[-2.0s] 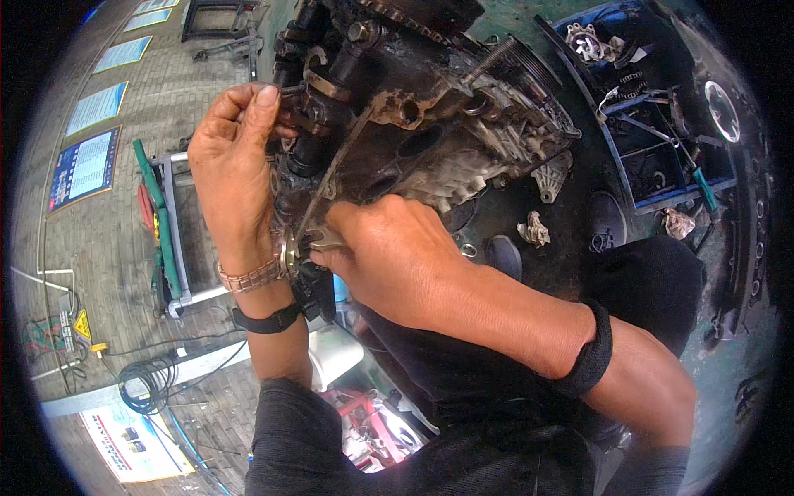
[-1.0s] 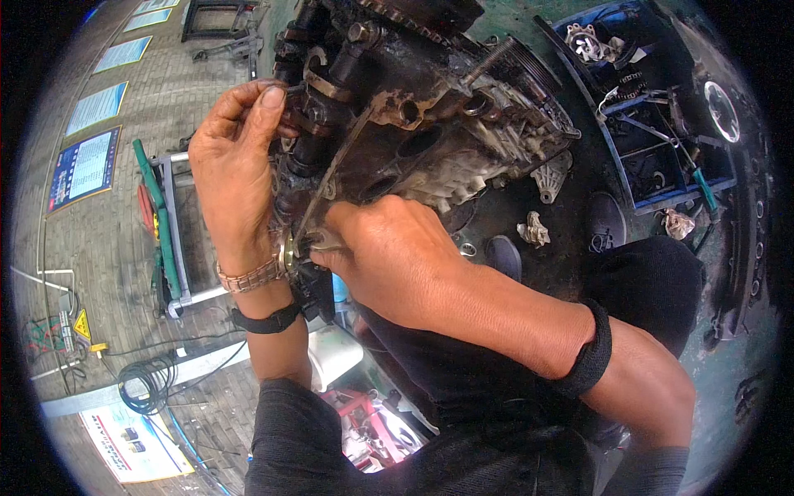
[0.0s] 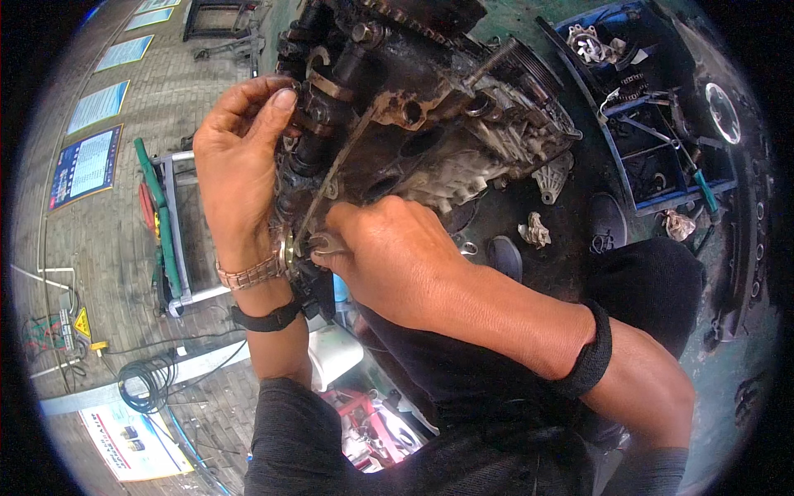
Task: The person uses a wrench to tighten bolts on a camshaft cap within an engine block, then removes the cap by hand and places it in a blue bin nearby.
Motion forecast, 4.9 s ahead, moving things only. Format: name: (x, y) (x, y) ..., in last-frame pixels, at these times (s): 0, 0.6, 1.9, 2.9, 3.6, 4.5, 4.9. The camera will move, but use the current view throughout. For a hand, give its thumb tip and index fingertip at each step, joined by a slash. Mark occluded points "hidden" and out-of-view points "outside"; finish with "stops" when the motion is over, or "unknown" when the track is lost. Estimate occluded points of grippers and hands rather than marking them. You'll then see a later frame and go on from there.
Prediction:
silver combination wrench: (330, 244) (330, 243) (329, 230) (334, 210) (336, 208) (344, 196) (345, 194)
long dark bolt: (298, 88) (303, 86) (238, 184) (284, 220) hidden hidden hidden
handful of dark bolts: hidden hidden hidden (303, 255) (309, 254) (316, 235) (313, 229)
left hand: (288, 92)/(285, 82) (299, 90)/(296, 81) (208, 202)/(213, 180) (257, 241)/(259, 213) (283, 244)/(286, 216) (333, 252)/(305, 196) (334, 251)/(311, 198)
right hand: (337, 255)/(354, 246) (335, 255)/(358, 242) (327, 242)/(352, 230) (303, 227)/(338, 226) (305, 227)/(343, 228) (309, 206)/(341, 213) (306, 199)/(344, 211)

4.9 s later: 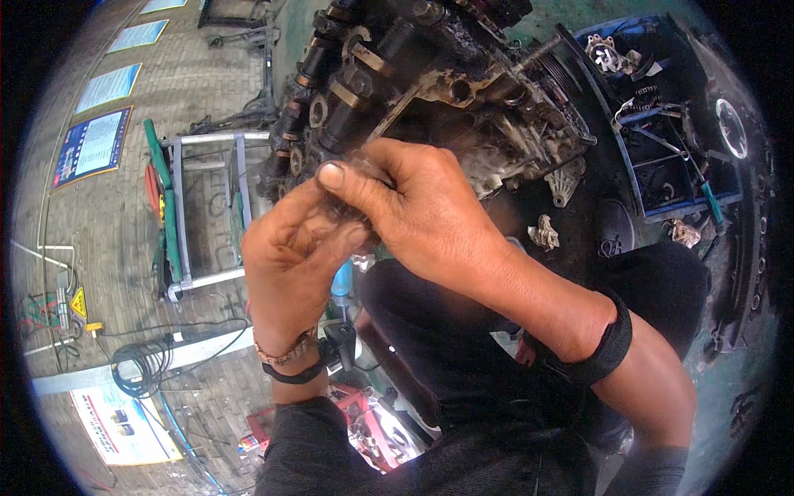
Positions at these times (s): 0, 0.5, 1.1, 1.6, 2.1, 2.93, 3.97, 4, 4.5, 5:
silver combination wrench: (375, 172) (362, 152) (399, 196) (427, 232) (451, 224) (425, 181) hidden hidden (439, 222) (444, 181)
handful of dark bolts: (339, 206) (316, 198) (371, 217) (401, 193) (406, 205) (386, 217) (396, 230) (403, 237) (420, 227) (441, 217)
left hand: (360, 229)/(339, 174) (336, 226)/(304, 163) (376, 240)/(361, 186) (366, 197)/(351, 152) (365, 105)/(359, 71) (368, 106)/(363, 87) (338, 189)/(381, 183) (350, 194)/(394, 190) (386, 177)/(443, 171) (387, 158)/(421, 153)
right hand: (336, 173)/(370, 191) (326, 157)/(344, 187) (359, 159)/(370, 202) (379, 145)/(387, 174) (391, 159)/(397, 179) (372, 174)/(373, 187) (387, 190)/(418, 196) (390, 199)/(419, 200) (413, 227)/(433, 205) (403, 172)/(411, 152)

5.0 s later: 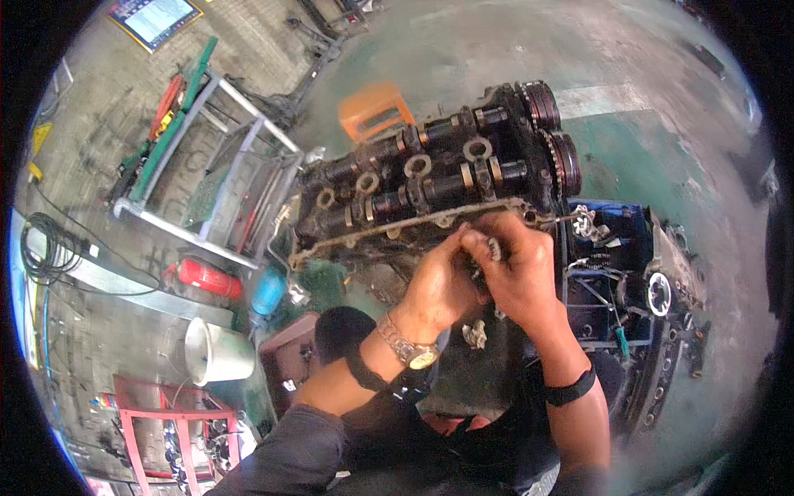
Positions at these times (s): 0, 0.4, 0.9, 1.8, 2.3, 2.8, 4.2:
silver combination wrench: (495, 253) (512, 259) (539, 257) (499, 244) (479, 238) (522, 205) (484, 235)
left hand: (460, 224)/(484, 233) (489, 203)/(486, 250) (502, 249)/(506, 248) (516, 258)/(509, 249) (437, 196)/(432, 185) (436, 173)/(437, 161) (463, 193)/(466, 180)
right hand: (476, 237)/(484, 229) (518, 235)/(511, 241) (609, 220)/(499, 220) (516, 231)/(498, 213) (499, 246)/(484, 264) (533, 245)/(527, 249) (466, 275)/(486, 238)

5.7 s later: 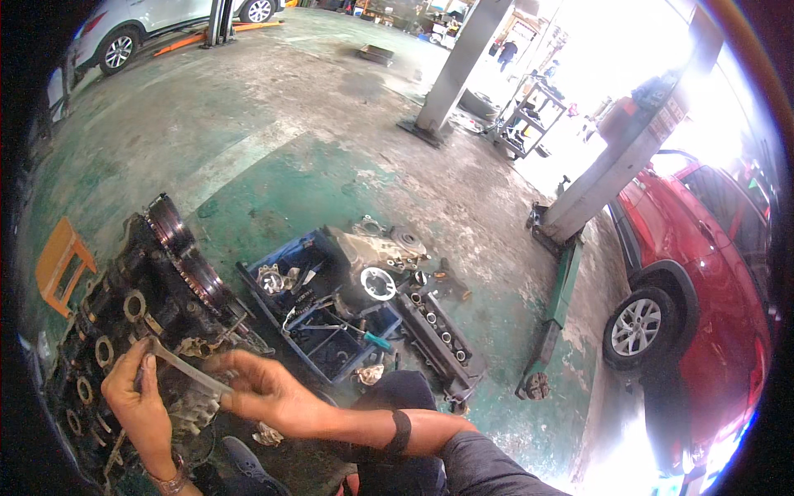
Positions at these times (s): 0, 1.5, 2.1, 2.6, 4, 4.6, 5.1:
silver combination wrench: (205, 379) (184, 399) (171, 397) (174, 385) (190, 403) (199, 380) (210, 362)
dark hex-head bolt: (153, 343) (153, 342) (150, 339) (153, 326) (162, 342) (155, 345) (154, 337)
left hand: (145, 357)/(143, 343) (148, 360)/(143, 344) (148, 363)/(140, 339) (146, 364)/(134, 337) (162, 364)/(153, 343) (153, 366)/(144, 342) (150, 367)/(145, 347)
right hand: (221, 396)/(205, 370) (202, 435)/(185, 400) (184, 432)/(184, 415) (186, 433)/(186, 418) (196, 438)/(195, 430) (212, 403)/(209, 397) (227, 372)/(219, 370)

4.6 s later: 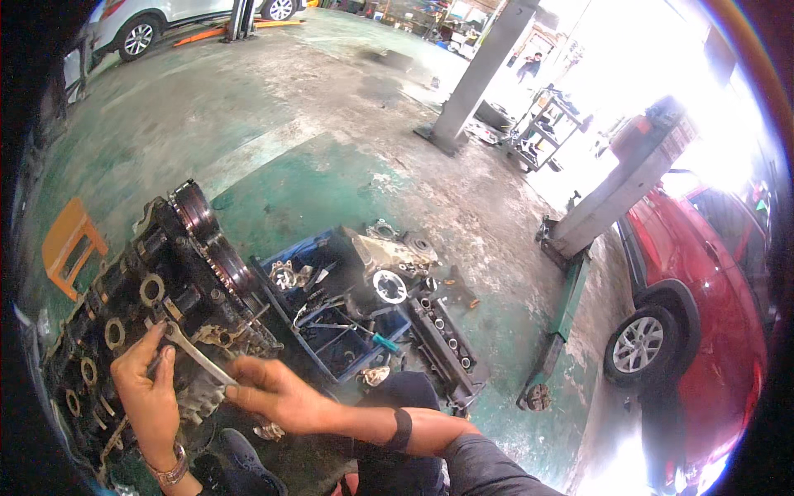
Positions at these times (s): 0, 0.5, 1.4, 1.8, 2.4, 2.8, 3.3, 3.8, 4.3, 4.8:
silver combination wrench: (213, 368) (227, 350) (200, 393) (194, 394) (216, 363) (223, 359) (198, 389) (191, 389) (201, 380) (221, 363)
right hand: (226, 392)/(221, 386) (245, 361)/(236, 359) (204, 427)/(213, 414) (196, 423)/(200, 408) (227, 373)/(227, 374) (231, 365)/(228, 364) (203, 409)/(211, 396) (195, 408)/(204, 398) (208, 394)/(213, 384) (227, 365)/(223, 363)

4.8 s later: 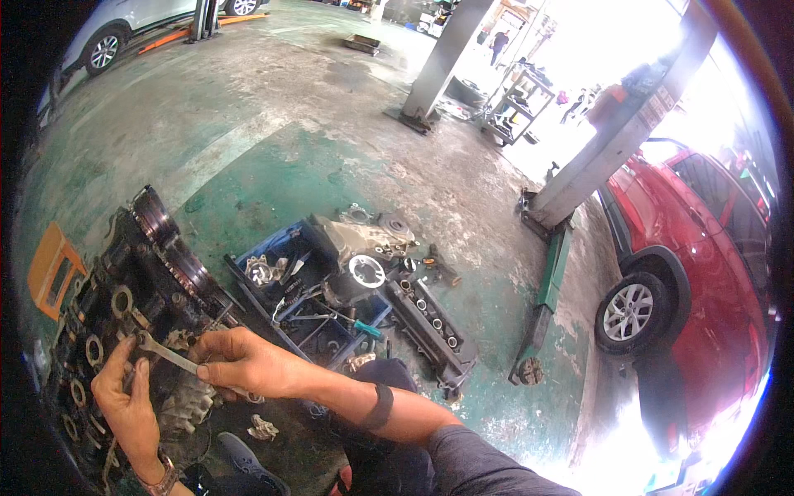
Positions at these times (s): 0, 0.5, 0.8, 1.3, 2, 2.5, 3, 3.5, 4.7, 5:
silver combination wrench: (192, 368) (176, 397) (178, 384) (193, 366) (184, 400) (190, 398) (186, 401) (176, 397) (193, 357) (187, 384)
dark hex-head bolt: (141, 339) (141, 341) (141, 338) (142, 337) (148, 346) (155, 334) (160, 338) hidden (144, 337) (146, 336)
left hand: (138, 363)/(131, 342) (138, 361)/(130, 339) (141, 364)/(132, 341) (142, 365)/(130, 338) (142, 367)/(131, 343) (153, 364)/(141, 340) (155, 363)/(143, 338) (153, 368)/(139, 343) (141, 367)/(127, 341) (142, 365)/(130, 334)
right hand: (198, 370)/(195, 368) (185, 413)/(185, 395) (188, 400)/(190, 389) (199, 372)/(197, 366) (192, 414)/(200, 399) (196, 418)/(200, 408) (188, 417)/(194, 410) (179, 414)/(181, 400) (196, 365)/(193, 360) (189, 393)/(190, 383)

